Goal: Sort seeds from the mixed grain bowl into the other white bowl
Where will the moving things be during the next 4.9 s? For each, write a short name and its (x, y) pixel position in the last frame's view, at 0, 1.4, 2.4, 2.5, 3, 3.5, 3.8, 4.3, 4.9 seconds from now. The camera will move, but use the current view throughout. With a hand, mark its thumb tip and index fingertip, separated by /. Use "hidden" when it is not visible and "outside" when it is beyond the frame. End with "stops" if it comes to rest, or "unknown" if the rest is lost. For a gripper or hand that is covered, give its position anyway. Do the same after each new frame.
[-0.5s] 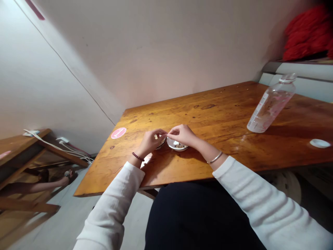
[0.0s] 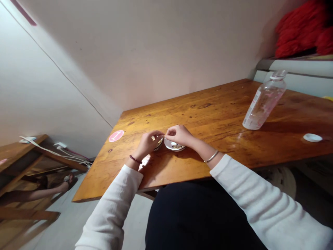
left hand: (163, 136)/(164, 136) (163, 136)/(164, 135) (160, 140)/(159, 140) (160, 140)/(158, 140) (164, 135)/(161, 133) (164, 135)/(160, 133) (163, 135)/(161, 133) (163, 135)/(163, 133) (154, 140)/(155, 141)

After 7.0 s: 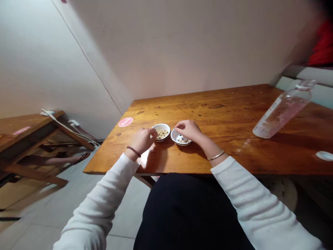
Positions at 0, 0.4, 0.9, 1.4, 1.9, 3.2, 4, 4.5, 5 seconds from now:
left hand: (157, 136)/(157, 137) (165, 132)/(163, 131) (171, 127)/(171, 127) (174, 126)/(174, 126) stops

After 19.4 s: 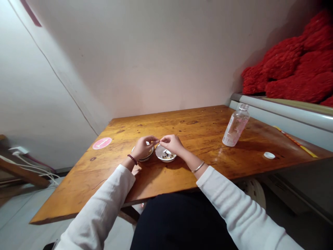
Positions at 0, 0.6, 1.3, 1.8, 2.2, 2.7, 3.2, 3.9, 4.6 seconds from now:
left hand: (159, 141)/(158, 142) (159, 141)/(158, 142) (158, 142)/(159, 143) (158, 142)/(158, 142) (147, 140)/(144, 144) (151, 149)/(149, 150) (155, 143)/(154, 144) (158, 143)/(156, 145) (158, 143)/(157, 145)

